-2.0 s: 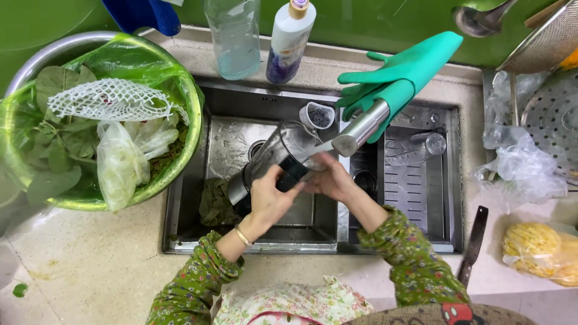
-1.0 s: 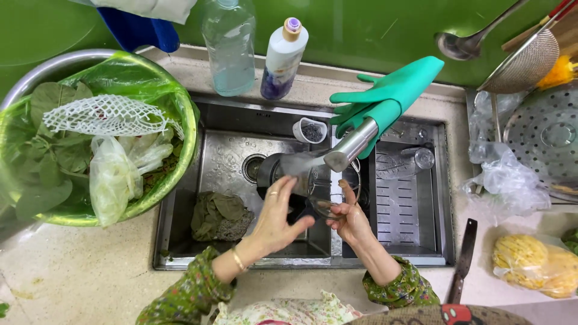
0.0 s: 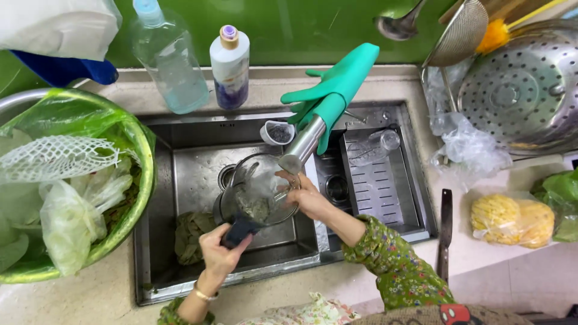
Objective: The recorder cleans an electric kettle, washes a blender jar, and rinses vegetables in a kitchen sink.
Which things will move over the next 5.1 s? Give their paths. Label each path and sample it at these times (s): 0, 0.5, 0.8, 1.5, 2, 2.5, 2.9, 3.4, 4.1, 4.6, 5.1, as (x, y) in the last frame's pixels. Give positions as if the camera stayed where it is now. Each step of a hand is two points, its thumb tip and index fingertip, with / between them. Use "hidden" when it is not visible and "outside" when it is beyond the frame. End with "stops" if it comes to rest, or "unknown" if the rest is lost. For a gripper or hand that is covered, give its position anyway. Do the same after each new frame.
glass blender jar with steel base and black handle: (256, 193) (275, 193) (278, 192) (232, 216) (254, 179) (255, 197) (236, 216) (304, 210) (429, 178) (419, 181) hidden
left hand: (253, 231)/(239, 229) (262, 239)/(245, 240) (262, 229)/(252, 225) (281, 236)/(273, 227) (229, 213)/(220, 197) (237, 235)/(238, 228) (232, 265)/(222, 256) (301, 268)/(291, 248) (407, 224)/(400, 207) (416, 231)/(400, 221) (302, 268)/(303, 260)
right hand: (292, 196)/(284, 169) (304, 193)/(297, 155) (308, 194)/(305, 159) (259, 244)/(255, 247) (286, 200)/(279, 177) (298, 216)/(293, 184) (342, 128)/(354, 116) (422, 186)/(380, 170) (455, 165)/(439, 149) (443, 155)/(428, 143) (386, 138)/(386, 121)

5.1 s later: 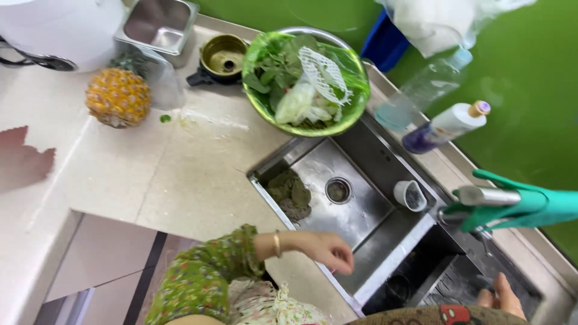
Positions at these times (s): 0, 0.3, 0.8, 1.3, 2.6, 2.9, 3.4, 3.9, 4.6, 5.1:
round black and steel blender lid: (223, 60) (223, 60) (231, 76) (240, 130) (369, 197) (382, 198) (378, 192) (385, 196) (356, 169) (353, 166)
left hand: (345, 270)/(346, 269) (233, 107)/(235, 87) (237, 103)/(238, 99) (232, 133)/(220, 109) (367, 186)/(357, 186) (383, 202)/(379, 186) (380, 186)/(373, 179) (375, 212)/(385, 205) (350, 177)/(353, 168) (349, 174)/(350, 164)
right hand: (489, 292)/(504, 281) (429, 237)/(467, 227) (472, 224)/(492, 218) (464, 254)/(503, 234) (377, 196)/(376, 193) (395, 204)/(389, 198) (379, 201)/(374, 207) (397, 191)/(388, 187) (350, 223)/(358, 218) (347, 211)/(353, 214)

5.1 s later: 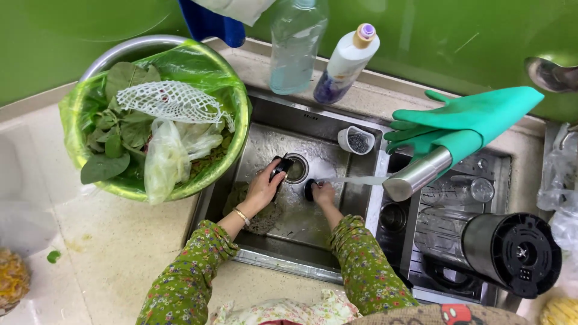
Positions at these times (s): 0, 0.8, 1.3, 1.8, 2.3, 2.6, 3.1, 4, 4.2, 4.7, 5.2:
round black and steel blender lid: (280, 169) (323, 178) (313, 182) (315, 183) (320, 179) (326, 183) (320, 197) (340, 182) (333, 180) (330, 183) (332, 172)
small black lid cap: (312, 190) (346, 184) (351, 181) (359, 183) hidden hidden hidden hidden hidden hidden hidden
left hand: (283, 173)/(278, 159) (326, 164)/(319, 161) (307, 172)/(295, 166) (300, 180)/(300, 169) (290, 179)/(308, 176) (295, 185)/(307, 182) (299, 189)/(306, 186) (335, 204)/(338, 170) (324, 199)/(323, 168) (306, 194)/(291, 184) outside
right hand: (312, 182)/(320, 180) (335, 188)/(347, 172) (345, 188)/(352, 170) (356, 185)/(361, 171) (343, 193)/(334, 187) (362, 189)/(342, 183) (347, 200)/(339, 196) (356, 180)/(365, 165) (361, 170)/(365, 161) (345, 189)/(334, 183) (341, 174)/(341, 171)

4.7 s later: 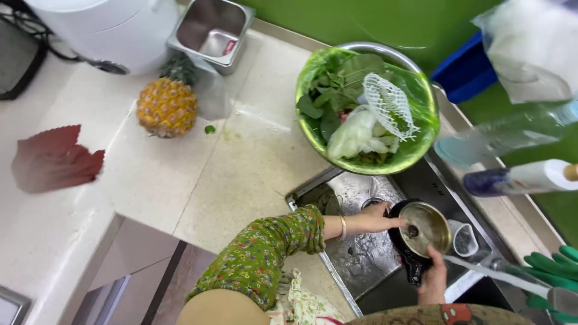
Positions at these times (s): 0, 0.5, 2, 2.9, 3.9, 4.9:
round black and steel blender lid: (420, 232) (417, 228) (428, 239) (428, 238) (428, 240) (454, 282)
dark red cleaning cloth: (56, 160) (56, 160) (144, 162) (303, 230) (281, 136) (281, 136)
left hand: (400, 223)/(386, 208) (163, 155)/(168, 148) (166, 170)/(141, 148) (309, 214)/(314, 208) (308, 208)/(305, 209) (402, 247)/(405, 246)
right hand: (428, 246)/(417, 236) (428, 235)/(426, 233) (436, 239)/(425, 234) (437, 247)/(424, 236) (434, 254)/(427, 243) (418, 289)/(476, 291)

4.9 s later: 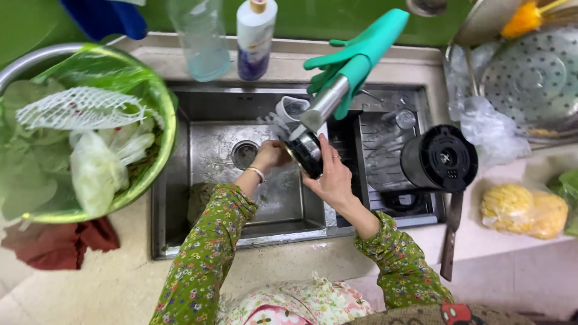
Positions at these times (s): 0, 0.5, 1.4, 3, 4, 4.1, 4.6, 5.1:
round black and steel blender lid: (304, 152) (377, 185) (376, 177) stops
dark red cleaning cloth: (59, 242) (59, 242) (61, 223) (177, 249) (279, 119) (298, 120) (290, 130) (281, 135)
small clear plastic bag: outside outside outside (33, 205) (28, 210) stops
left hand: (287, 149)/(288, 146) (300, 132)/(287, 137) (93, 217)/(50, 214) (75, 237)/outside (292, 100)/(307, 104) (285, 102)/(299, 108) (282, 107)/(293, 111) (276, 125)/(286, 126)
right hand: (305, 175)/(324, 135) (370, 211)/(395, 173) (290, 209)/(284, 185) (194, 276)/(170, 259) (294, 98)/(290, 99) (286, 108)/(283, 111) (295, 107)/(283, 114) (276, 110)/(278, 115)

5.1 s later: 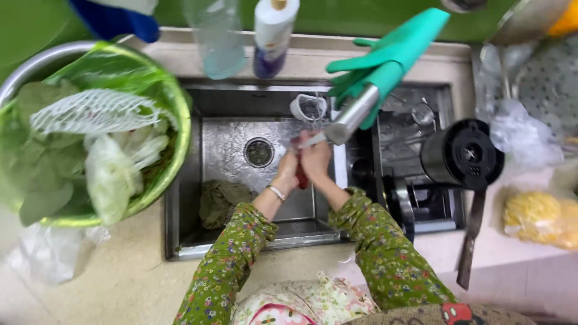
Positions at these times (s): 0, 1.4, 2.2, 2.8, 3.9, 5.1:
dark red cleaning cloth: (302, 162) (285, 173) (284, 167) (284, 161) hidden outside
steel faucet lever: hidden (394, 106) (394, 106) (389, 116) hidden hidden
left hand: (294, 146)/(305, 146) (299, 166)/(307, 171) (299, 165)/(291, 154) (292, 160)/(298, 166) (284, 201)/(274, 189) (254, 226)/(258, 211)
right hand: (298, 139)/(300, 143) (301, 154)/(285, 162) (286, 149)/(292, 131) (345, 135)/(363, 121) (289, 168)/(283, 175) (341, 140)/(351, 139)

